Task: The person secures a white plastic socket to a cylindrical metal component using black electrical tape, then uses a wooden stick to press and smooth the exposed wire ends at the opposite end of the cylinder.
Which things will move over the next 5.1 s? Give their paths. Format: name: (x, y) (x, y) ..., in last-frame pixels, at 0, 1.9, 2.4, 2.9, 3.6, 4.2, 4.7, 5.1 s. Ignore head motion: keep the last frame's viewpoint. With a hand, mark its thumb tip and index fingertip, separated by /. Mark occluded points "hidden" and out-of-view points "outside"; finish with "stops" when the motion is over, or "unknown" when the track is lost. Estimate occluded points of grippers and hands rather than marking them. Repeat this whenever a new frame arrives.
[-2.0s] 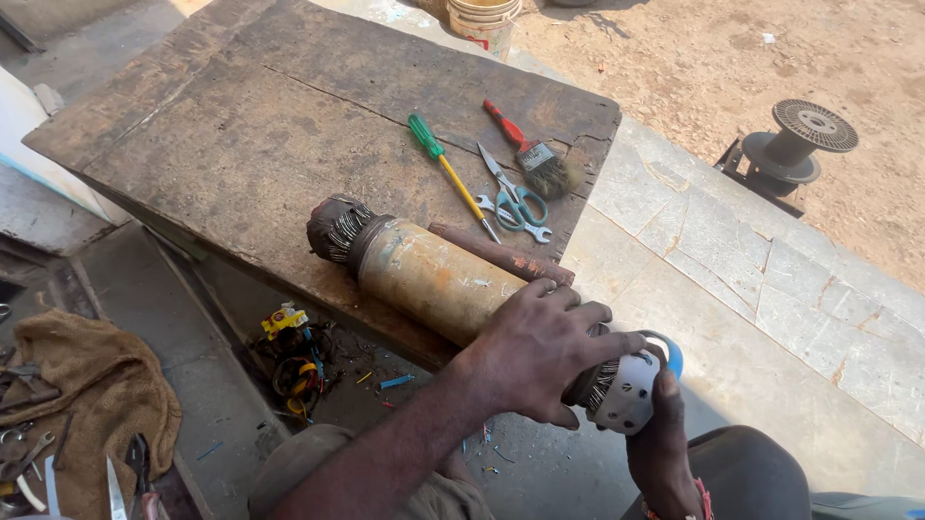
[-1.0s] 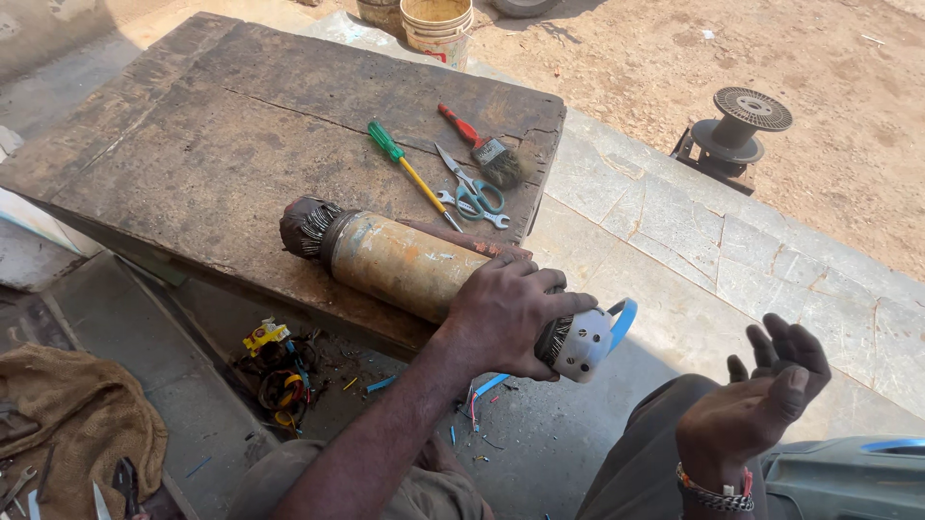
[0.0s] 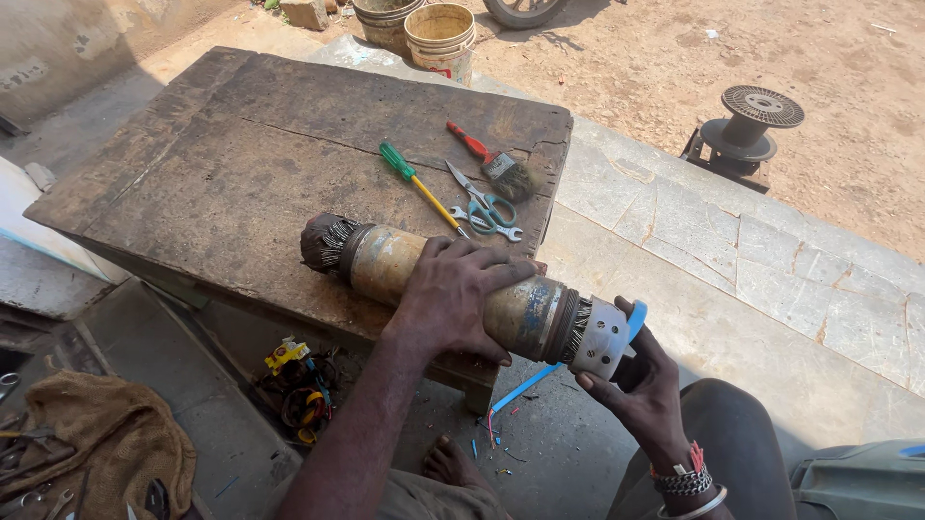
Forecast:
cylindrical metal motor stator: (445, 286) hidden hidden hidden (417, 274) stops
white perforated plastic socket: (601, 339) hidden hidden hidden (563, 309) stops
roll of black electrical tape: hidden outside outside outside (512, 497) (551, 505) outside (548, 496)
left hand: (499, 368)/(531, 268) outside outside outside outside/(488, 506) outside/(517, 502) (509, 519)/(508, 509) (529, 482)/(524, 474)

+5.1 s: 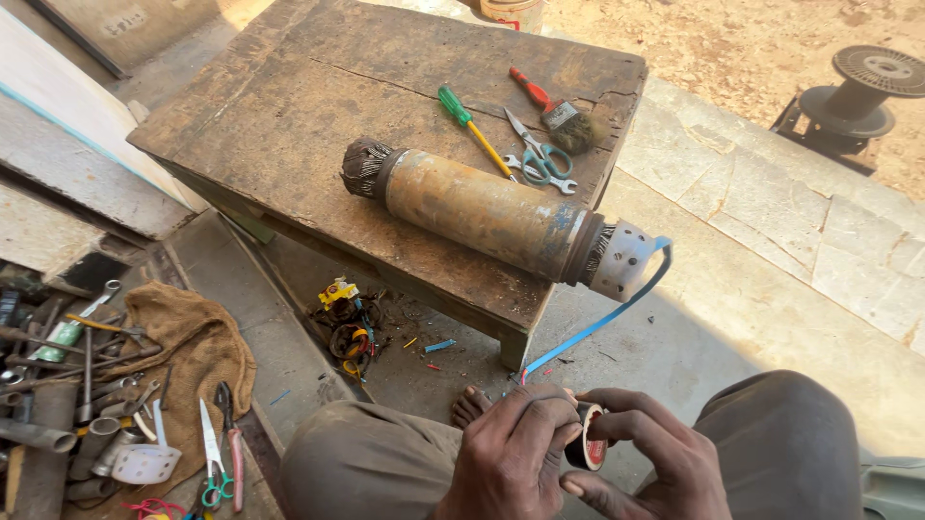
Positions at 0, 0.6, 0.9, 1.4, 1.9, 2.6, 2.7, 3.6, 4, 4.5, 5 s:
cylindrical metal motor stator: (477, 212) (477, 212) (477, 212) (473, 223) (466, 217) (465, 222) (465, 223) (467, 219) (463, 222) stops
white perforated plastic socket: (623, 261) (623, 261) (623, 261) (620, 284) (634, 240) (597, 311) stops
roll of black electrical tape: (585, 435) (617, 428) (602, 364) (626, 283) (640, 238) (652, 285) (651, 282) (614, 356) (629, 347) (634, 374) (625, 370)
left hand: (569, 417)/(564, 409) (620, 403)/(614, 395) (622, 304)/(617, 296) (601, 295)/(627, 242) (623, 269)/(644, 206) (570, 346)/(614, 283) (569, 358)/(614, 288) (584, 342)/(604, 282) (582, 343)/(591, 296) (573, 342)/(601, 302) (566, 361)/(597, 305)
right hand: (575, 475)/(600, 431) (610, 466)/(607, 442) (608, 380)/(600, 379) (634, 297)/(615, 286) (648, 256)/(635, 238) (652, 310)/(639, 284) (653, 308)/(641, 282) (633, 352)/(615, 345) (632, 360)/(617, 321) (594, 358)/(601, 334) (580, 351)/(576, 343)

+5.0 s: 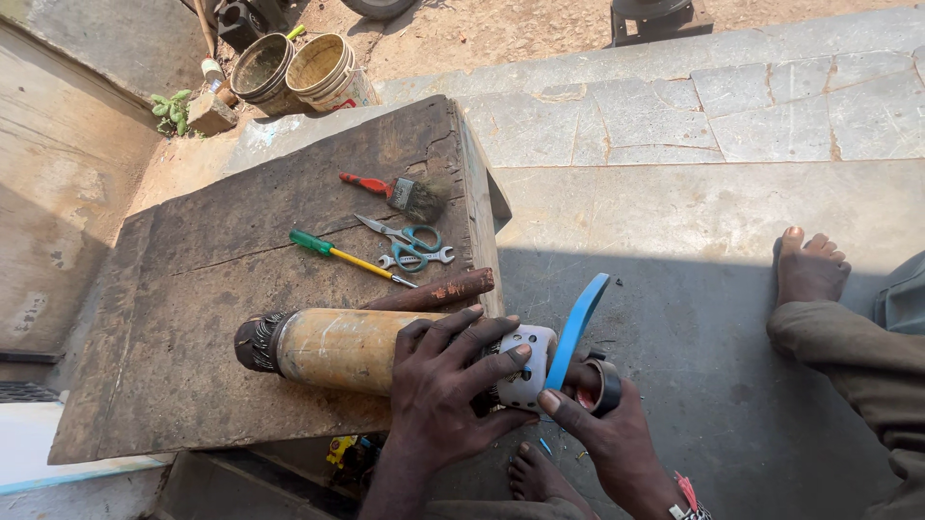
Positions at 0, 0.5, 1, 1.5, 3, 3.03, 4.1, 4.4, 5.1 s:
cylindrical metal motor stator: (364, 352) (362, 356) (364, 353) (348, 347) (329, 349) (327, 348) (366, 342) (367, 342) (367, 332)
white perforated plastic socket: (526, 367) (532, 370) (524, 366) (499, 385) (454, 401) (451, 404) (524, 365) (534, 351) (541, 346)
roll of black electrical tape: (598, 387) (597, 402) (625, 365) (551, 326) (506, 437) (494, 443) (618, 351) (582, 334) (558, 349)
left hand: (537, 423)/(527, 355) (537, 420)/(523, 368) (528, 420)/(519, 362) (533, 432)/(508, 353) (471, 390)/(461, 355) (472, 390)/(462, 356) (539, 427)/(520, 319) (541, 411)/(514, 303) (538, 348)/(536, 311)
right hand: (547, 398)/(543, 387) (543, 407)/(548, 401) (582, 375)/(571, 342) (530, 352)/(515, 325) (511, 436)/(511, 435) (507, 444)/(510, 442) (584, 398)/(581, 374) (571, 373)/(583, 348) (570, 369)/(562, 359)

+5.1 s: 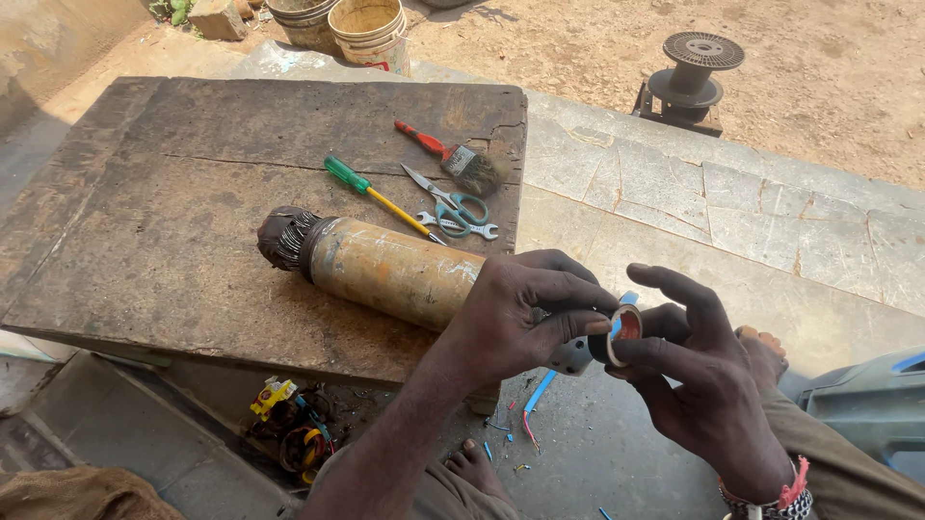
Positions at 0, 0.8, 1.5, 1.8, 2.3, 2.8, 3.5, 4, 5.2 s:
white perforated plastic socket: (574, 352) (574, 352) (574, 352) (574, 352) (576, 325) (575, 327) (587, 320) (585, 321) (579, 321)
roll of black electrical tape: (616, 337) (588, 274) (577, 296) (569, 296) hidden hidden (561, 405) (659, 368) (541, 356)
left hand: (606, 328)/(614, 295) (582, 248)/(581, 245) (574, 242)/(588, 234) (563, 270)/(581, 258) (557, 329)/(564, 326) (552, 360)/(569, 347) (572, 347)/(573, 329) (567, 327)/(572, 306) (577, 342)/(513, 313)
right hand: (608, 361)/(611, 348) (613, 247)/(569, 232) (570, 286)/(563, 277) (555, 291)/(556, 283) (550, 306)/(558, 278) (559, 318)/(567, 303) (543, 455)/(546, 414) (644, 428)/(664, 322) (584, 344)/(559, 319)

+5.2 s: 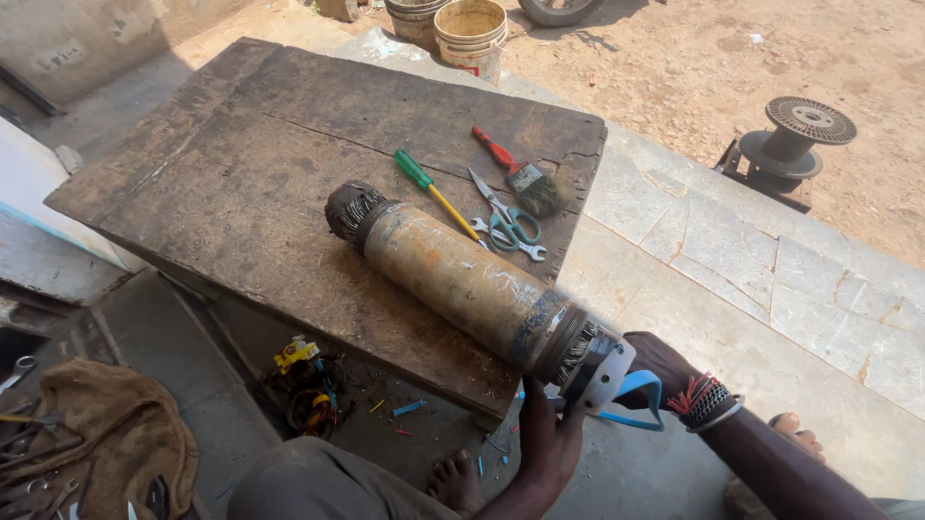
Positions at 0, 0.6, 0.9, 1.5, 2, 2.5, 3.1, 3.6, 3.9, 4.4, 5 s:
cylindrical metal motor stator: (462, 285) (462, 285) (462, 285) (462, 285) (446, 273) (453, 272) stops
white perforated plastic socket: (603, 374) (603, 374) (603, 374) (599, 370) (601, 366) (597, 369) (597, 369) (597, 369) (597, 369) (597, 369) (607, 354)
roll of black electrical tape: (555, 394) (559, 406) (542, 414) (535, 409) (578, 350) (634, 278) hidden hidden hidden hidden (547, 420)
left hand: (595, 391)/(538, 343) (591, 367)/(570, 352) (579, 389)/(559, 366) (594, 404)/(572, 385) (601, 414)/(589, 339) (566, 412)/(596, 301) (589, 435)/(573, 381) (594, 340)/(575, 313) (579, 337)/(562, 308) (595, 324)/(572, 289) (590, 381)/(586, 377)
right hand: (603, 394)/(583, 361) (617, 389)/(603, 377) (625, 401)/(638, 300) (593, 403)/(606, 304) (611, 342)/(600, 312) (645, 294)/(625, 274) (599, 333)/(582, 288) (592, 323)/(581, 283) (589, 315)/(579, 275) (627, 360)/(611, 283) (611, 387)/(620, 296)

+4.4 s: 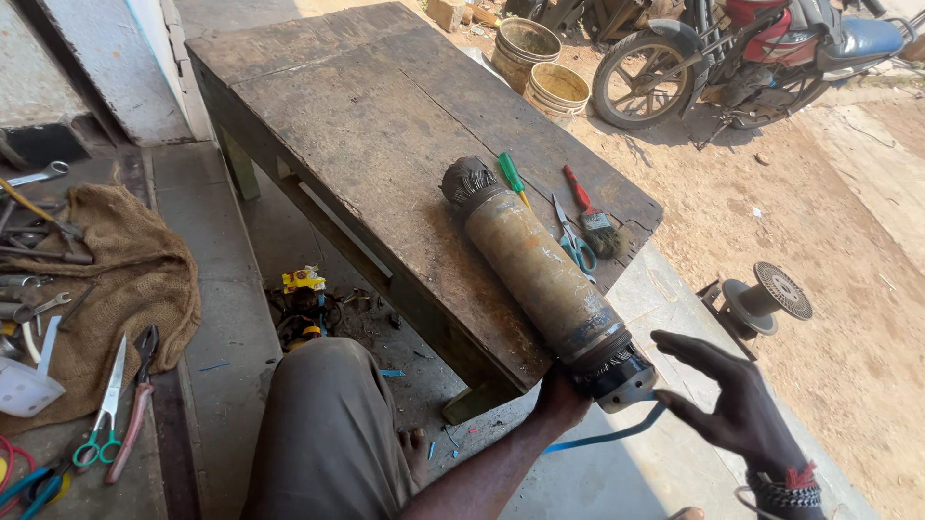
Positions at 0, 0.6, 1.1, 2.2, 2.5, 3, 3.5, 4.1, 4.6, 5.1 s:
cylindrical metal motor stator: (535, 269) (535, 269) (535, 269) (530, 269) (531, 266) (528, 266) (494, 289) (492, 298) (492, 300) (498, 289)
white perforated plastic socket: (624, 384) (623, 383) (623, 375) (618, 389) (618, 389) (611, 381) (574, 412) (574, 431) (573, 440) (601, 397)
roll of black electrical tape: hidden (552, 417) (599, 403) (662, 345) (647, 351) (624, 360) (602, 369) (611, 401) hidden hidden
left hand: (619, 358)/(610, 324) (602, 398)/(598, 395) (616, 432)/(611, 414) (574, 408)/(633, 355) (574, 408)/(633, 356) (562, 398)/(638, 338) (538, 431)/(590, 361) (546, 421)/(581, 375) (548, 425)/(574, 388) (573, 412)/(597, 356)
right hand: (636, 394)/(647, 331) (604, 414)/(644, 345) (598, 409)/(638, 338) (670, 348)/(655, 326) (622, 365)/(627, 330) (610, 378)/(612, 331) (605, 371)/(605, 348) (614, 401)/(609, 375) (551, 435)/(550, 410) (591, 398)/(578, 365)

